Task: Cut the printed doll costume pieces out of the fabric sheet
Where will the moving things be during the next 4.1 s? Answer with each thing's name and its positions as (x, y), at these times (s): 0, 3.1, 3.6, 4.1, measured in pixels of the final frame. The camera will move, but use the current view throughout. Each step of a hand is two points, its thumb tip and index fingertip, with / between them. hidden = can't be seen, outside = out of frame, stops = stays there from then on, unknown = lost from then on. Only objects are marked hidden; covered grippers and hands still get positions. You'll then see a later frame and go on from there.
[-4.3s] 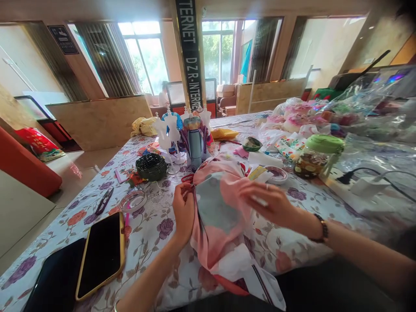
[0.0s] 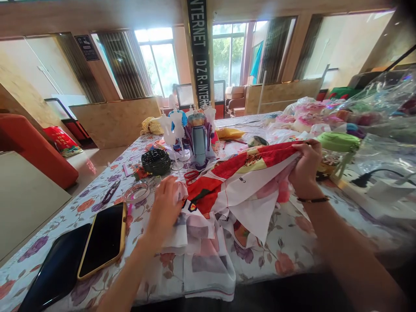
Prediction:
printed fabric sheet: (237, 191) (227, 193) (211, 198) (212, 210)

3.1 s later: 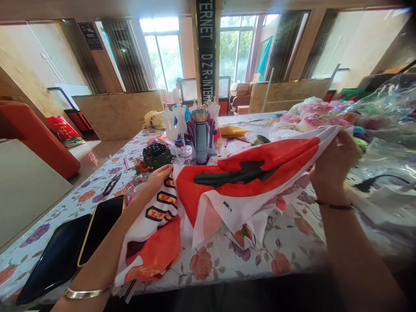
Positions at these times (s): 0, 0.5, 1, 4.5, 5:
printed fabric sheet: (228, 191) (211, 195) (212, 206) (232, 179) (223, 194)
right hand: (325, 132)/(320, 137) (285, 157)/(275, 160) (247, 244)/(238, 254) (292, 142)/(277, 145) (237, 179)/(232, 161)

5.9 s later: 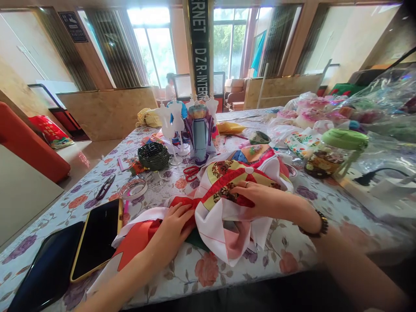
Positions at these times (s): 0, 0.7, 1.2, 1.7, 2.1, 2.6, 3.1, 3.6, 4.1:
printed fabric sheet: (221, 206) (217, 226) (215, 235) (215, 231) (220, 221) (214, 224) (195, 219) (187, 218) (207, 232)
left hand: (191, 223)/(199, 211) (155, 202)/(149, 198) (165, 208)/(165, 219) (176, 227)/(182, 208) (184, 204)/(184, 203) (183, 196)/(184, 198) (129, 185)/(130, 186) (97, 194)/(94, 197) (182, 204)/(179, 193)
right hand: (245, 212)/(231, 200) (270, 291)/(266, 294) (222, 203)/(219, 193) (238, 175)/(237, 178) (252, 158)/(251, 158) (231, 183)/(228, 169) (229, 178)/(224, 173) (267, 208)/(260, 205) (255, 184)/(251, 183)

